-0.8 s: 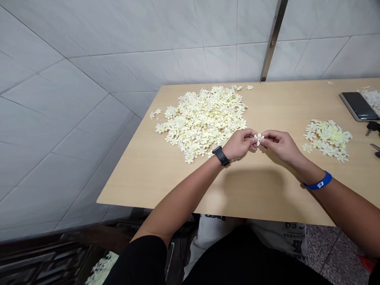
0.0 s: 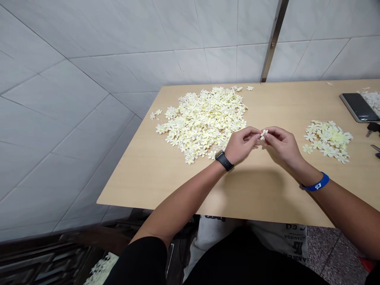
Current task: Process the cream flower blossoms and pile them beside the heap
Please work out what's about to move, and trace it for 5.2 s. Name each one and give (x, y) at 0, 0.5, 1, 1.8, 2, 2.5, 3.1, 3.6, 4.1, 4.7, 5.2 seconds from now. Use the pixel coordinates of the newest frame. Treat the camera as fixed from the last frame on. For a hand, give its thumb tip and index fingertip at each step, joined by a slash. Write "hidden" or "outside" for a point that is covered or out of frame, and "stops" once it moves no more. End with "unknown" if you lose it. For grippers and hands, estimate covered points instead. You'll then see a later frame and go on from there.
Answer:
cream flower blossom: (264, 135) (264, 137) (263, 132) (256, 134) (255, 132) (260, 134) (261, 133) (261, 133) (261, 133) (263, 133) (264, 136)
left hand: (261, 136)/(262, 136) (264, 137)/(265, 137) (261, 136)/(262, 134) (261, 135)/(256, 129) (260, 131)/(254, 131) (259, 135)/(260, 135) (261, 138)/(262, 137) (262, 137)/(263, 138) (264, 135)/(259, 134) (263, 134)/(260, 131) (264, 137)/(265, 134)

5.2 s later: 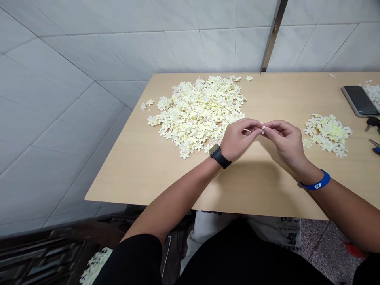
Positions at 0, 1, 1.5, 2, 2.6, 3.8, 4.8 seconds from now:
cream flower blossom: (263, 129) (261, 127) (261, 127) (271, 120) (257, 130) hidden hidden
left hand: (263, 130)/(264, 128) (258, 129)/(259, 130) (253, 129)/(252, 130) (254, 139)/(252, 139) (237, 119)/(246, 115) (261, 132)/(263, 129) (260, 130)/(265, 133)
right hand: (262, 129)/(264, 128) (263, 129)/(263, 130) (265, 126)/(267, 129) (275, 119)/(276, 121) (260, 128)/(262, 131) (263, 129)/(264, 132) (265, 130)/(264, 134)

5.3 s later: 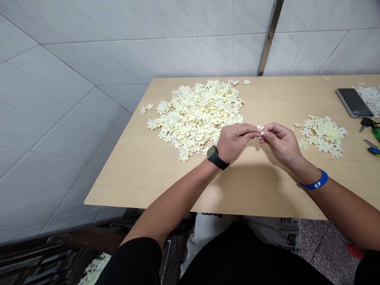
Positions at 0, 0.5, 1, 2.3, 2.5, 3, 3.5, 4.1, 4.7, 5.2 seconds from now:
cream flower blossom: (297, 125) (297, 125) (297, 125) (284, 114) (281, 112) (261, 128) stops
left hand: (258, 133)/(262, 135) (257, 132)/(260, 134) (256, 132)/(258, 135) (243, 121)/(248, 126) (245, 122)/(249, 125) (260, 134)/(262, 132) (262, 135)/(264, 134) (262, 135)/(264, 135) (261, 133)/(263, 134) (258, 132)/(259, 134)
right hand: (262, 133)/(262, 136) (262, 133)/(261, 133) (260, 133)/(260, 135) (283, 114)/(286, 119) (284, 112)/(286, 116) (261, 132)/(262, 135) stops

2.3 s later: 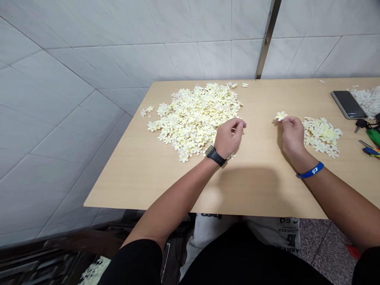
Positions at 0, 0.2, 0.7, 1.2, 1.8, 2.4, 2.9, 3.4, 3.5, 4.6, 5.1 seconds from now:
cream flower blossom: (281, 116) (278, 114) (259, 129) (259, 130) (259, 130) (259, 130) (257, 130) (255, 132) (254, 131) hidden hidden
left hand: (242, 123)/(246, 127) (243, 124)/(247, 127) (258, 135)/(260, 133) (259, 136)/(262, 135) (260, 137)/(262, 136) (258, 135)/(261, 135) (256, 133)/(257, 136) (253, 130)/(252, 134) (252, 128)/(250, 133) (242, 131)/(246, 130) (254, 134)/(256, 130)
right hand: (280, 116)/(283, 121) (281, 114)/(282, 118) (259, 133)/(260, 137) (260, 135)/(260, 137) (260, 135)/(260, 138) (260, 135)/(261, 138) (259, 134)/(258, 138) (255, 135)/(256, 133) (255, 134)/(256, 134) (263, 130)/(254, 121) (253, 134)/(254, 132)

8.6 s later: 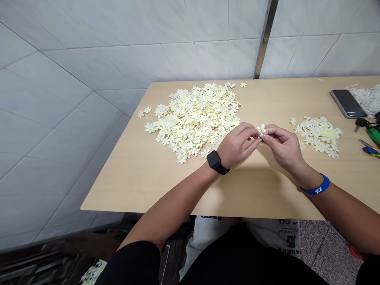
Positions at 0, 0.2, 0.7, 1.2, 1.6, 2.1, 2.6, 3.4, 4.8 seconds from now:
cream flower blossom: (261, 130) (260, 131) (257, 130) (275, 118) (240, 147) (265, 122) (258, 131) stops
left hand: (261, 140)/(261, 138) (261, 140)/(259, 138) (253, 133)/(253, 137) (251, 138)/(257, 139) (236, 122)/(242, 121) (243, 126)/(249, 125) (260, 138)/(260, 134) (261, 138)/(260, 137) (257, 138)/(261, 136)
right hand: (262, 136)/(261, 137) (260, 137)/(260, 138) (261, 135)/(261, 138) (278, 120)/(277, 124) (242, 147)/(241, 150) (270, 122)/(271, 127) (259, 135)/(260, 138) stops

